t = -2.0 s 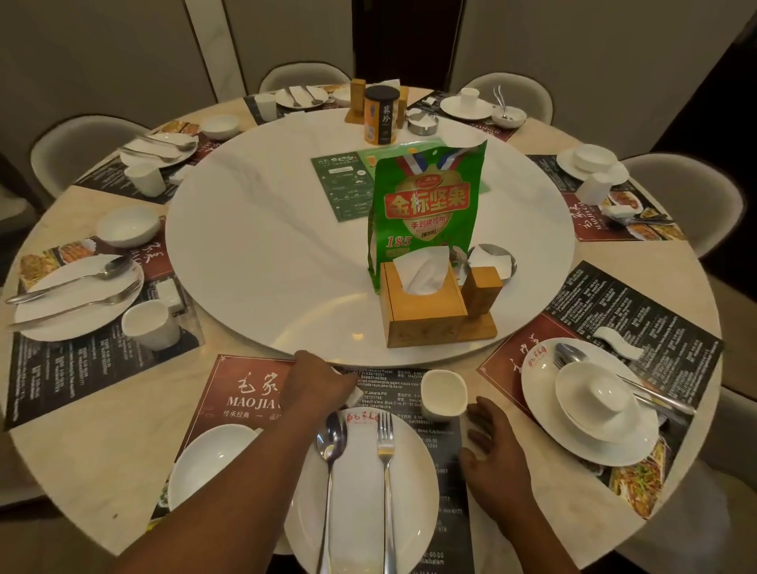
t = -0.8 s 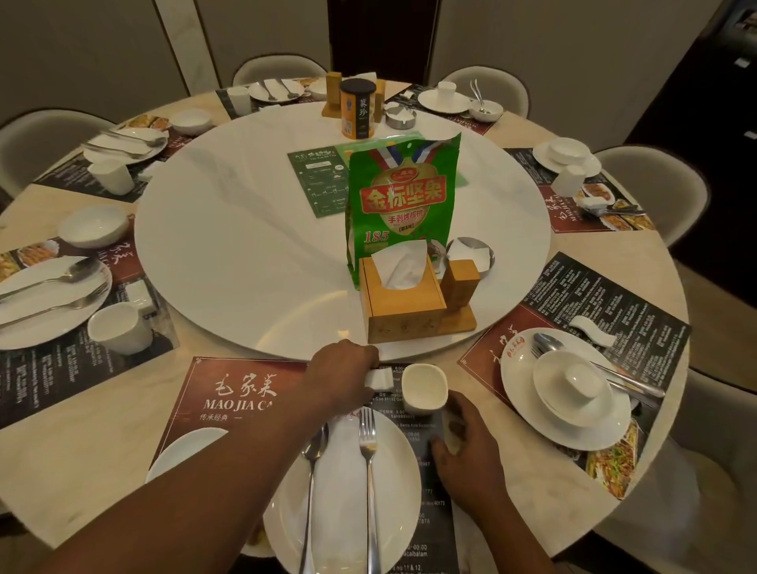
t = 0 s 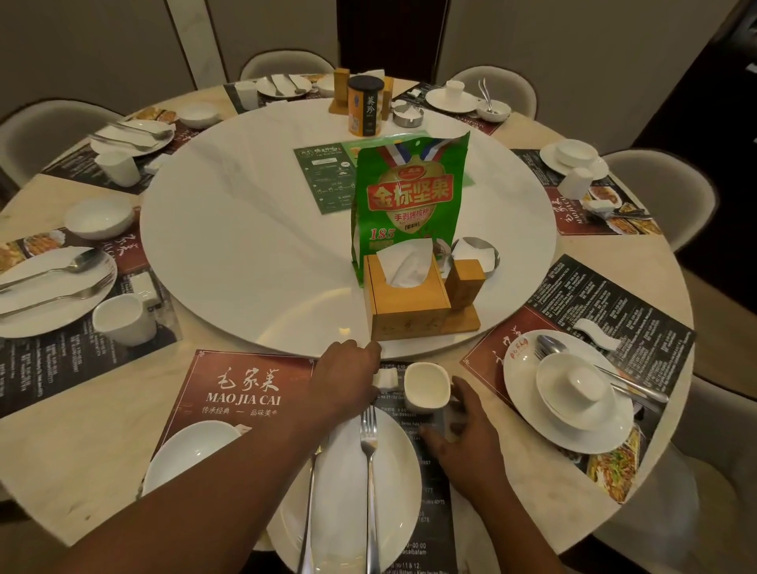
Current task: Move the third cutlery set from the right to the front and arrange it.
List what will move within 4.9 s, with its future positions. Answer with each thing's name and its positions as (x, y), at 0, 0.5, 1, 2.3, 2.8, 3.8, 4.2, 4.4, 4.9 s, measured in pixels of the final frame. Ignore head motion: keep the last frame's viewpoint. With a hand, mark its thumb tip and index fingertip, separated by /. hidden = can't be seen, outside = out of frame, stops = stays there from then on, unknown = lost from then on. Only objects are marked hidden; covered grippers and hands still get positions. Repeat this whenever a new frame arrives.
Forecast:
small white bowl: (187, 453) (187, 453) (187, 453) (192, 384) (193, 374) (203, 375) stops
white plate with red logo: (344, 491) (344, 491) (344, 491) (344, 491) (344, 491) (332, 492) (302, 474) (304, 473) (309, 474)
metal spoon: (311, 491) (311, 491) (311, 491) (311, 491) (311, 491) (301, 487) (272, 469) (273, 468) (279, 469)
metal fork: (370, 483) (370, 483) (370, 483) (370, 483) (370, 483) (364, 488) (332, 472) stops
left hand: (374, 383)/(371, 361) (364, 381)/(362, 370) (360, 384)/(361, 372) (163, 378)/(171, 361) (155, 363)/(161, 359) (255, 494)/(268, 455) (226, 475)/(233, 457) (229, 474)/(239, 444) (232, 473)/(241, 457)
right hand: (419, 428)/(452, 378) (416, 416)/(437, 372) (418, 418)/(436, 375) (236, 377)/(243, 364) (228, 367)/(240, 358) (402, 489)/(402, 460) (366, 470)/(371, 439) (368, 472)/(372, 437) (374, 472)/(377, 445)

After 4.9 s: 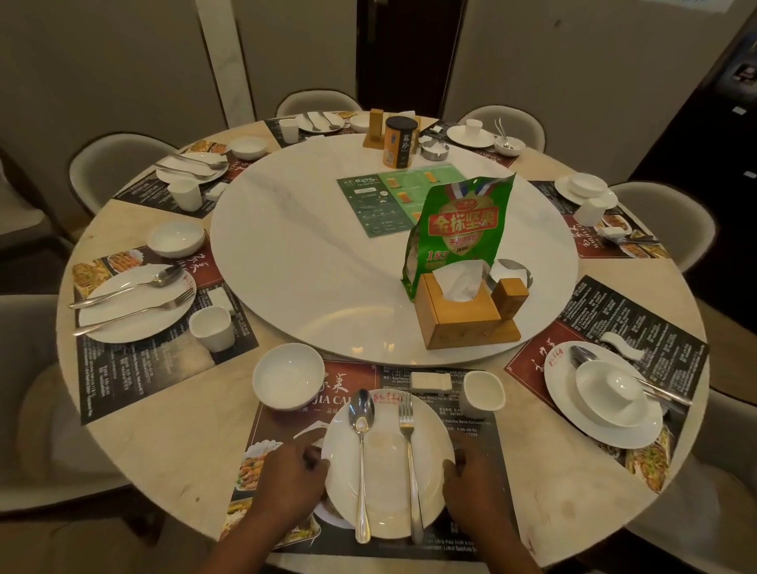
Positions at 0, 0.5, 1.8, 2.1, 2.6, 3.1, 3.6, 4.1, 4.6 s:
left hand: (324, 460)/(329, 447) (324, 459)/(327, 450) (371, 472)/(365, 447) (313, 424)/(301, 419) (321, 452)/(329, 441) (318, 452)/(325, 441) (284, 393)/(266, 392) (286, 414)/(266, 394) (350, 463)/(332, 444)
right hand: (445, 461)/(443, 439) (446, 462)/(446, 440) (399, 467)/(404, 442) (472, 415)/(506, 393) (461, 406)/(496, 372) (461, 411)/(498, 370) (450, 453)/(453, 426) (450, 454)/(441, 429) (448, 454)/(439, 429)

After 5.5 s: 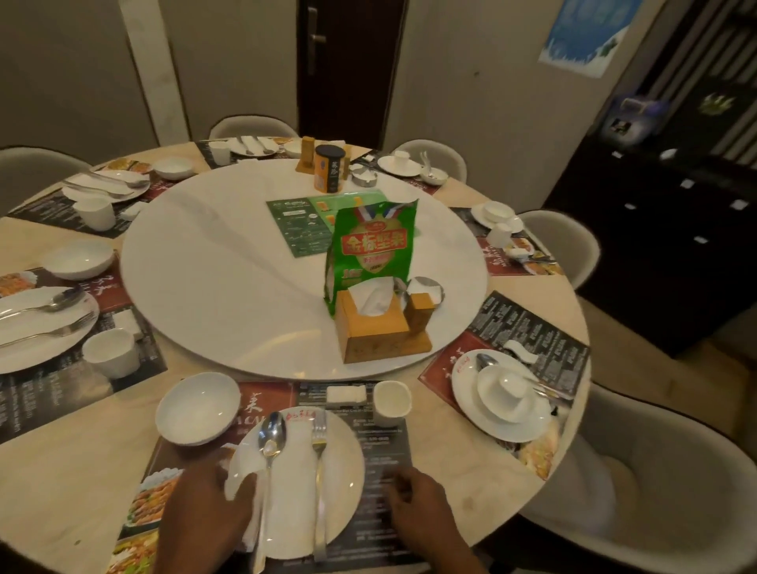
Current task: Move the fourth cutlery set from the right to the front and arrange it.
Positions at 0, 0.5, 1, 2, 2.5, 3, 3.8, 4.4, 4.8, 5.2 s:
white square teacup: (511, 387) (511, 387) (510, 387) (549, 312) (524, 299) stops
white chopstick rest: (520, 352) (520, 352) (520, 352) (522, 347) (523, 345) (516, 349) (484, 312) stops
left hand: (255, 476)/(244, 458) (468, 426)/(465, 414) (515, 414)/(489, 388) (575, 310)/(546, 292) (549, 332)/(530, 314) (542, 337)/(526, 336) (500, 317)/(495, 315) (500, 328)/(497, 321) (503, 323)/(498, 314) (498, 382)/(487, 375)
right hand: (387, 485)/(381, 474) (539, 445)/(532, 443) (528, 407)/(503, 366) (554, 326)/(549, 303) (531, 313)/(523, 286) (529, 316)/(521, 289) (529, 316)/(527, 291) (532, 315)/(532, 289) (534, 321)/(527, 293) (554, 355)/(555, 349)

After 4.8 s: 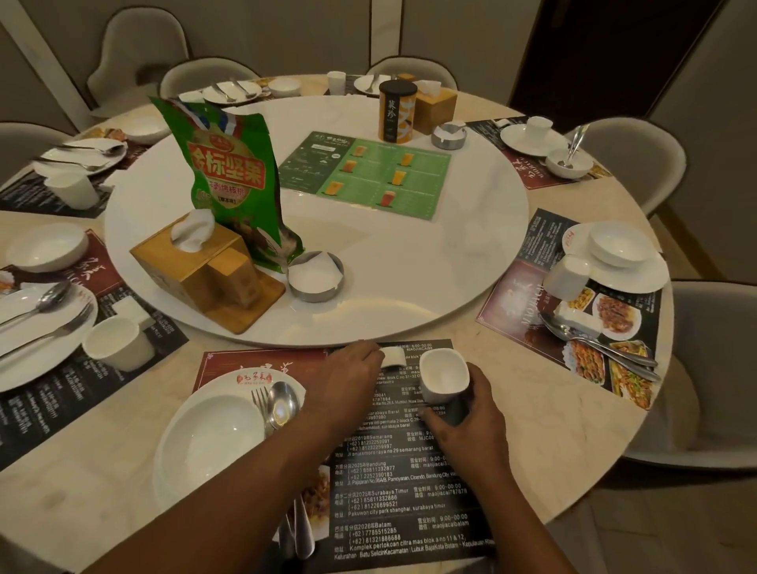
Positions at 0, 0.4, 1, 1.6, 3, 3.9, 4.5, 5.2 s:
small white bowl: (213, 444) (213, 444) (226, 443) (308, 455) (315, 439) (222, 375) stops
white plate with red logo: (248, 432) (248, 432) (258, 474) (328, 496) (340, 469) stops
metal spoon: (284, 408) (284, 408) (289, 461) (365, 482) (324, 442) (324, 442) (324, 442) (388, 478)
metal fork: (265, 414) (265, 414) (275, 471) (361, 487) hidden (371, 432) (371, 432) (382, 471)
left hand: (368, 375)/(377, 359) (189, 412)/(187, 392) (154, 439)/(169, 434) (248, 453)/(247, 432) (267, 429)/(270, 444) (173, 377)/(181, 358) (167, 384)/(165, 368) (367, 467)/(362, 461)
right hand: (419, 411)/(454, 365) (391, 482)/(391, 474) (320, 459)/(303, 453) (397, 483)/(389, 477) (354, 430)/(361, 398) (256, 359)/(263, 349) (256, 365)/(262, 358) (400, 465)/(395, 449)

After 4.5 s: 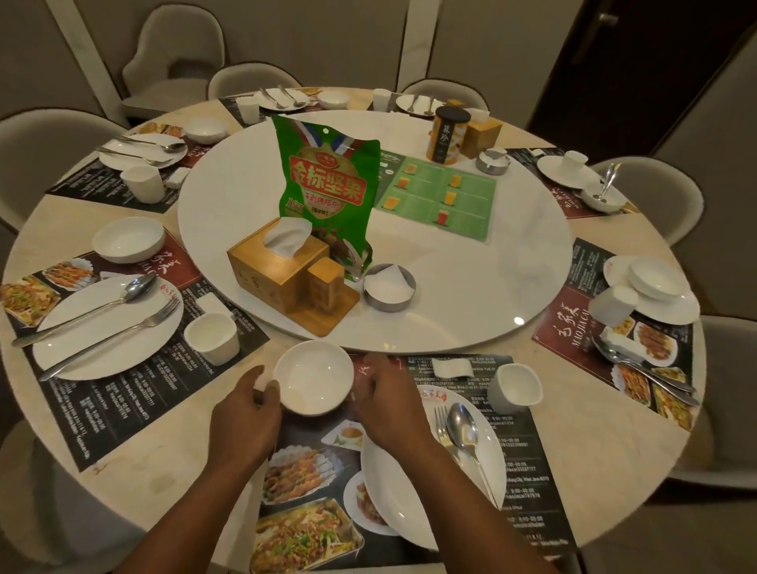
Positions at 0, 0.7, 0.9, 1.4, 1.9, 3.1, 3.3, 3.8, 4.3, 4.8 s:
metal spoon: (475, 456) (503, 476) (514, 486) (446, 485) (414, 473) (410, 471) (409, 471) (410, 471) (407, 470) (403, 469)
metal fork: (450, 440) (460, 474) (463, 476) (447, 440) (452, 454) (453, 467) (453, 466) stops
left hand: (274, 381)/(264, 365) (462, 469)/(455, 463) (459, 455)/(462, 464) (423, 454)/(428, 458) (407, 439)/(405, 453) (407, 481)/(406, 441) (404, 480)/(406, 451) (407, 480)/(403, 451) (406, 479)/(403, 446) (406, 481)/(406, 452)
right hand: (359, 368)/(359, 362) (484, 469)/(478, 453) (481, 460)/(485, 456) (441, 466)/(440, 460) (460, 471)/(455, 439) (461, 496)/(460, 455) (457, 496)/(451, 462) (464, 483)/(454, 451) stops

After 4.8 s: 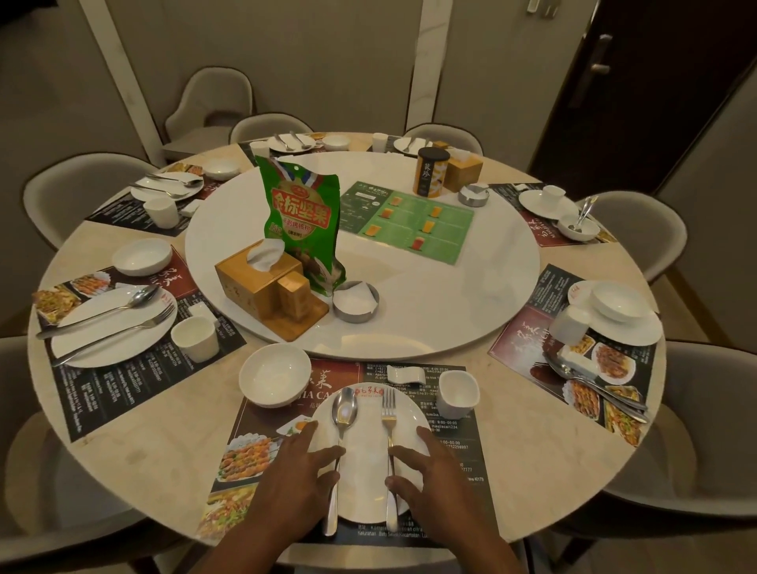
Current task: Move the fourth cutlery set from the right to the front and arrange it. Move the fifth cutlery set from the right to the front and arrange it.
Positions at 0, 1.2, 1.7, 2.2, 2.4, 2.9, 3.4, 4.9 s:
metal spoon: (338, 454) (335, 439) stops
white square teacup: (570, 324) (570, 324) (570, 324) (570, 324) (570, 324) (570, 324) (570, 324) (573, 259)
left hand: (340, 466)/(346, 442) (305, 454)/(306, 424) (307, 459)/(309, 425) (321, 472)/(317, 442) (414, 477)/(417, 452) (659, 472)/(652, 447) (630, 383)/(620, 366) (586, 280)/(562, 275)
right hand: (389, 472)/(392, 442) (438, 406)/(463, 378) (438, 418)/(465, 389) (502, 553)/(499, 537) (559, 561)/(552, 545) outside/(755, 488) (701, 373)/(677, 348) (585, 269)/(567, 247)

